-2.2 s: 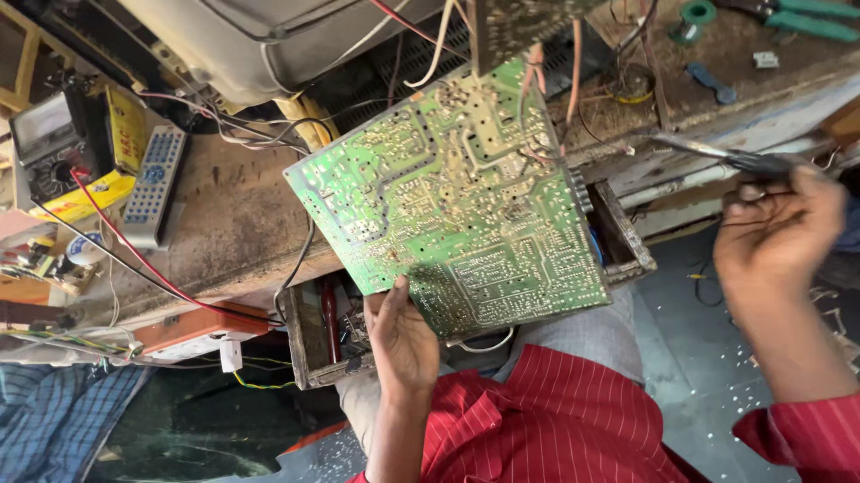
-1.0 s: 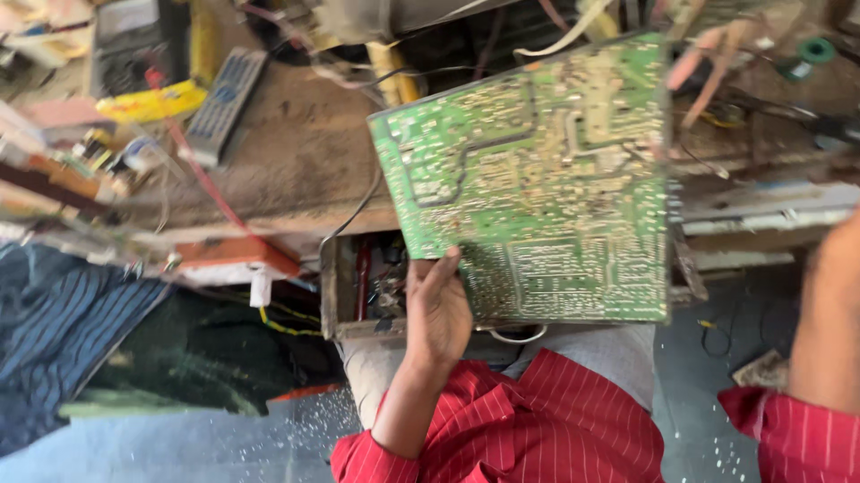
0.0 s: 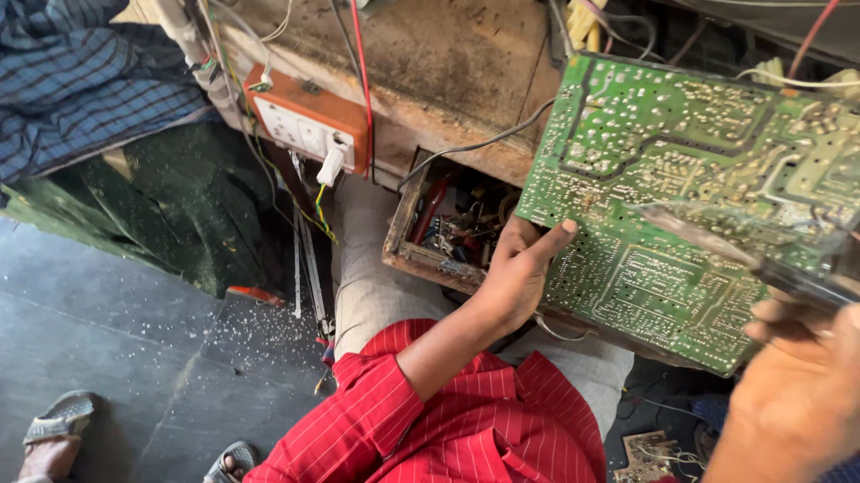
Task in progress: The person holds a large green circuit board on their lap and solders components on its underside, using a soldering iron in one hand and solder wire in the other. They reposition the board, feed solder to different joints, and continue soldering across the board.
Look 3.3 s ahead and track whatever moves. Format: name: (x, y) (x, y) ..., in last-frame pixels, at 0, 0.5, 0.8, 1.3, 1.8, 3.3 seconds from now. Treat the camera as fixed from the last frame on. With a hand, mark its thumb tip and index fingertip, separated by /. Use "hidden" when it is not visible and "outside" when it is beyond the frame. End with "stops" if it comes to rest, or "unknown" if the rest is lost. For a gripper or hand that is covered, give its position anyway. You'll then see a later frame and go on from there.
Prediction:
large green circuit board: (685, 204) (721, 208) (720, 200) (716, 191) (711, 186) (704, 190)
black-handled soldering iron: (766, 268) (745, 249) (748, 241) (745, 228) (738, 224) (737, 225)
left hand: (570, 225)/(570, 205) (610, 232)/(608, 215) (613, 226)/(611, 206) (617, 220)/(615, 192) (613, 214)/(611, 190) (611, 215)/(608, 188)
right hand: (835, 332)/(811, 309) (815, 294)/(796, 280) (818, 284)/(790, 270) (820, 274)/(788, 263) (807, 267)/(782, 256) (803, 271)/(776, 261)

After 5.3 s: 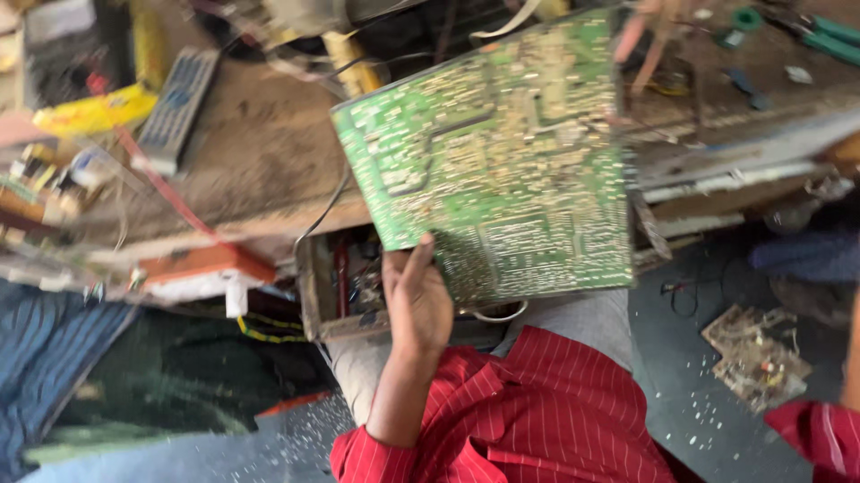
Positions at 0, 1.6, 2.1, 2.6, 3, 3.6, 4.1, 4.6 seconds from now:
large green circuit board: (497, 172) (461, 157) (487, 185) (521, 176) (539, 171) (550, 166) (558, 157) (545, 159)
left hand: (426, 242)/(410, 213) (408, 189)/(401, 172) (417, 217)/(406, 195) (444, 226)/(432, 206) (459, 221)/(443, 195) (477, 216)/(458, 186) stops
right hand: outside outside (843, 118)/(823, 126) unknown

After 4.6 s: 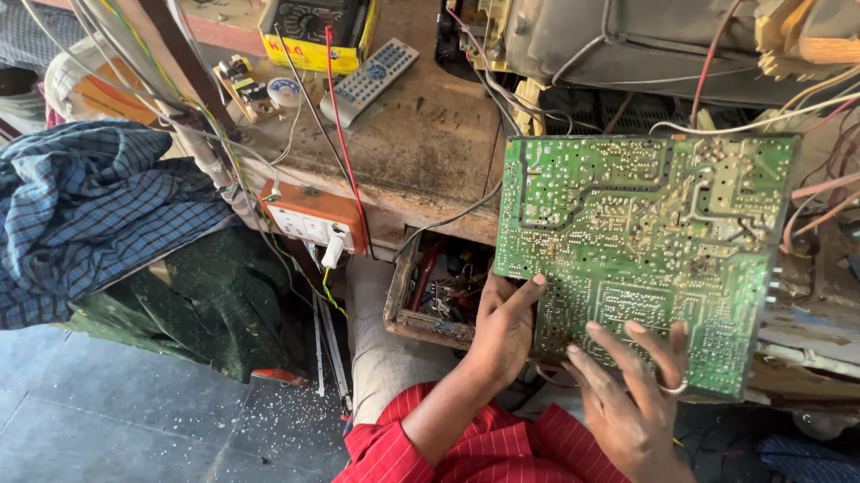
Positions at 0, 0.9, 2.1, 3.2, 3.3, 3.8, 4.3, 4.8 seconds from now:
large green circuit board: (642, 259) (609, 253) stops
multimeter probe with black lead: hidden hidden hidden (516, 407) (554, 427) (524, 402) (650, 362) (682, 290)
left hand: (540, 278)/(532, 245) (406, 282)/(379, 253) (408, 286)/(410, 267) (498, 439)/(531, 397) (526, 452)/(555, 418) (555, 474)/outside (565, 339)/(578, 316) (562, 304)/(528, 247)
right hand: (572, 363)/(568, 353) (541, 418)/(536, 410) (503, 441)/(494, 433) (540, 460)/(538, 434) (555, 473)/(550, 433) (597, 457)/(568, 389) (646, 369)/(674, 349) (633, 272)/(641, 254)

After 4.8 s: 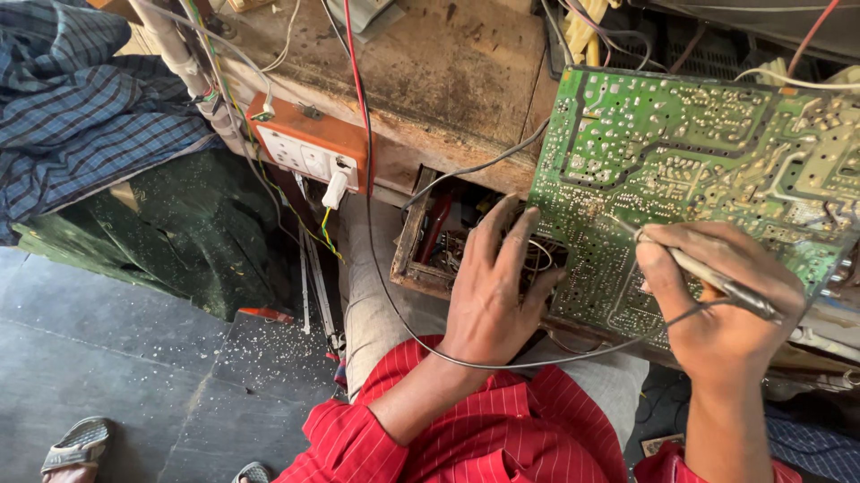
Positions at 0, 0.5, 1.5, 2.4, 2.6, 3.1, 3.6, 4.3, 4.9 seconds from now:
multimeter probe with black lead: (701, 271) (698, 243) (678, 259) (670, 257) (668, 258) (659, 261) (647, 262) (602, 291) (581, 283)
left hand: (559, 273)/(532, 205) (602, 344)/(561, 247) (597, 337)/(572, 253) (589, 331)/(567, 248) (587, 329)/(567, 249) (585, 329)/(564, 251) (582, 327)/(564, 249) (575, 328)/(566, 258) (563, 323)/(557, 261)
right hand: (649, 245)/(661, 226) (645, 223)/(646, 212) (634, 220)/(639, 220) (628, 221)/(634, 219) (628, 221)/(636, 219) (624, 221)/(634, 216) (612, 226)/(624, 214) (588, 264)/(585, 242) (573, 275)/(568, 239)

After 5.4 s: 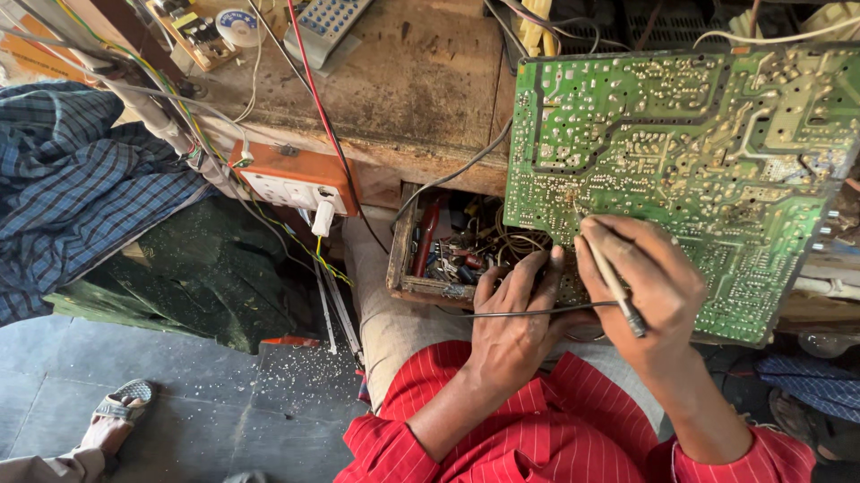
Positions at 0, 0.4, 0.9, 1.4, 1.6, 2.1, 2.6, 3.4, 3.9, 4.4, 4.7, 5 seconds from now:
large green circuit board: (679, 188) (675, 182) (679, 177) (683, 173) (685, 172) (685, 172) (689, 174) (692, 174) (690, 175) (681, 180) (682, 181) (661, 176)
multimeter probe with black lead: (611, 276) (633, 251) (661, 238) (657, 233) (653, 235) (612, 264) (705, 172) (672, 216) (667, 214) (657, 221) (662, 223) (612, 259)
left hand: (585, 322)/(555, 251) (588, 318)/(554, 245) (599, 316)/(563, 240) (597, 308)/(566, 236) (598, 304)/(567, 234) (590, 306)/(569, 234) (601, 307)/(578, 235) (600, 306)/(573, 233) (603, 305)/(574, 232) (594, 304)/(567, 235) (591, 301)/(564, 236) (578, 308)/(551, 244)
right hand: (580, 237)/(590, 219) (588, 228)/(593, 205) (610, 219)/(610, 198) (607, 213)/(606, 198) (604, 210)/(604, 201) (603, 222)/(588, 207) (628, 184)/(640, 174) (615, 203)/(632, 196) (615, 202)/(631, 198) (603, 218)/(616, 207) (611, 213)/(627, 198) (596, 243)/(586, 220)

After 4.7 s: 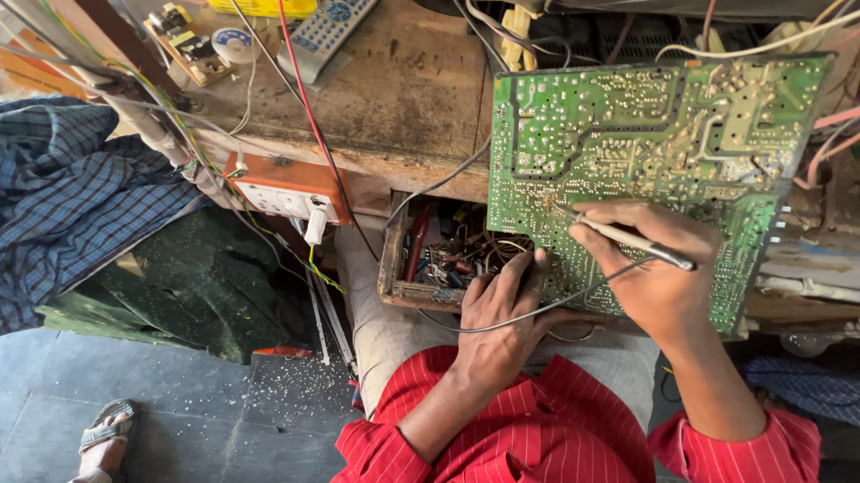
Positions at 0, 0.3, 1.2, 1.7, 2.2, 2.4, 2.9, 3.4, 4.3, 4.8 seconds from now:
large green circuit board: (645, 195) (626, 190) stops
black-handled soldering iron: hidden hidden hidden hidden hidden hidden (744, 246) (719, 235) stops
multimeter probe with black lead: (626, 237) (581, 274) hidden hidden hidden (465, 298) (501, 279) (497, 256) stops
left hand: (566, 315)/(536, 251) (553, 323)/(524, 259) outside unknown
right hand: (578, 228)/(592, 213) (566, 258)/(553, 235) outside/(553, 444) (533, 410)/(530, 389) (706, 356)/(700, 350) (751, 317)/(740, 315) (827, 272)/(800, 272) (788, 244)/(753, 247) (795, 249)/(771, 278) (793, 251)/(767, 277)

